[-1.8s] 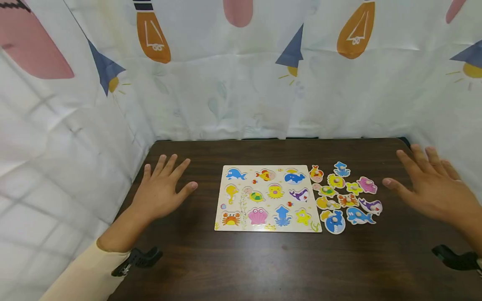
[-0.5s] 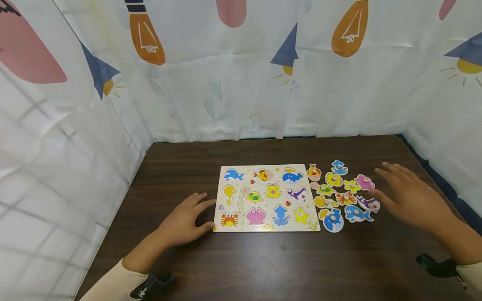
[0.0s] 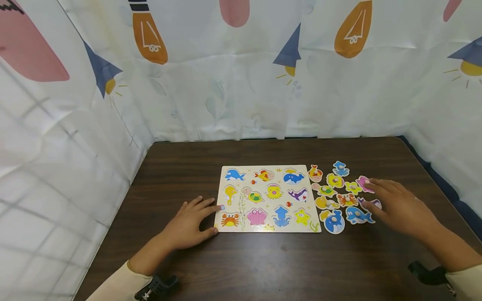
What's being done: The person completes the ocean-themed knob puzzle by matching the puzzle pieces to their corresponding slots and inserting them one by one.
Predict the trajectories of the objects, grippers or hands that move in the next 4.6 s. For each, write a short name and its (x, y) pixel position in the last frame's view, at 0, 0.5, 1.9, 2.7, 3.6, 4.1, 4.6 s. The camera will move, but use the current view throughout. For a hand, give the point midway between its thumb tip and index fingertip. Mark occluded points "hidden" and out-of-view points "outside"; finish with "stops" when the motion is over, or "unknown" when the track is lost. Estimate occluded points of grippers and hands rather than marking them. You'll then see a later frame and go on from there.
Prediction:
light blue dolphin puzzle piece: (359, 216) (359, 216) (347, 203) (317, 189) (290, 181) (281, 179) (273, 176)
right hand: (360, 198) (355, 212) (346, 211) (315, 195) (287, 186) (276, 184) (267, 182)

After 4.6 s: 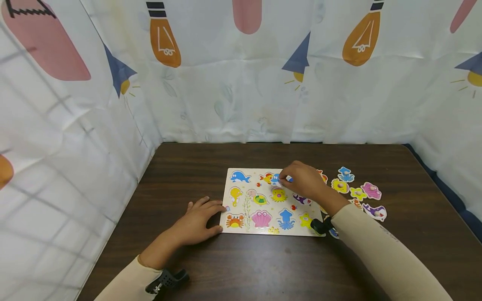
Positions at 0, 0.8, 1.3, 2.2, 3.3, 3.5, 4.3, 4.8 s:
light blue dolphin puzzle piece: (279, 179) (267, 177) (259, 175) (247, 176) (237, 177) stops
right hand: (273, 184) (261, 180) (253, 179) (241, 177) (232, 178) (231, 178) (231, 177) (246, 177)

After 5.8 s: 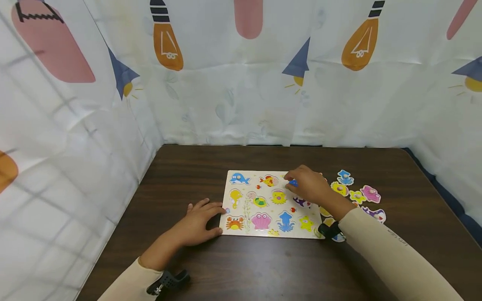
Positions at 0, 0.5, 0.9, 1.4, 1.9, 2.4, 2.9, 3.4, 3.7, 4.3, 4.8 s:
orange and yellow fish puzzle piece: (319, 181) (319, 181) (319, 181) (319, 181) (318, 180) (313, 175) (300, 176) (289, 178) (284, 178) (274, 179) (269, 181)
right hand: (279, 186) (302, 183) (312, 180) (313, 182) (315, 181) (310, 177) (296, 178) (283, 180) (278, 180) (269, 181) (264, 182)

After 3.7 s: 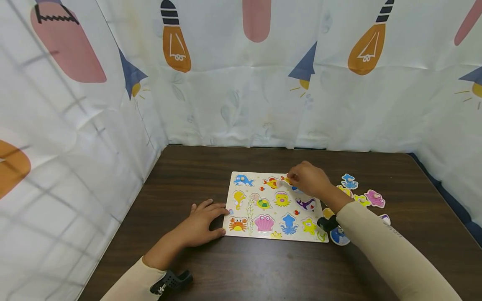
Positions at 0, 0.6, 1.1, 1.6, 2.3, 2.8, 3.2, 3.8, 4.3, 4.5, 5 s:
orange and yellow fish puzzle piece: (288, 180) (278, 181) (272, 182) stops
right hand: (282, 182) (273, 183) (268, 184) (265, 185) (268, 185) (283, 186) (293, 187) (315, 194) (328, 207) (331, 213) (333, 226)

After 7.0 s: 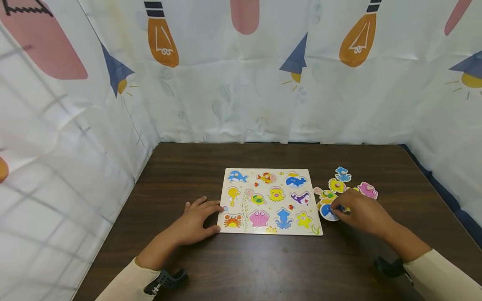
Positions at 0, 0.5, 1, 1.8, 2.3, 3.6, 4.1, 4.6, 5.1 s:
blue whale puzzle piece with yellow spout: (328, 211) (321, 200) (317, 191) (306, 184) (300, 181) (294, 181) stops
right hand: (328, 215) (320, 205) (314, 196) (303, 187) (297, 184) (287, 184) (289, 185) (301, 194) (317, 206)

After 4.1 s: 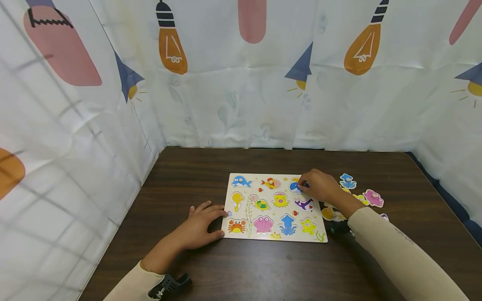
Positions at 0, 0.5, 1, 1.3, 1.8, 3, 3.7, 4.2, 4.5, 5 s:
yellow seahorse puzzle piece: (332, 215) (332, 215) (332, 215) (332, 215) (330, 214) (308, 205) (292, 200) (280, 199) (275, 199) (266, 198)
right hand: (293, 190) (305, 200) (321, 212) (325, 218) (327, 222) (301, 208) (283, 202) (272, 202) (267, 201) (258, 201)

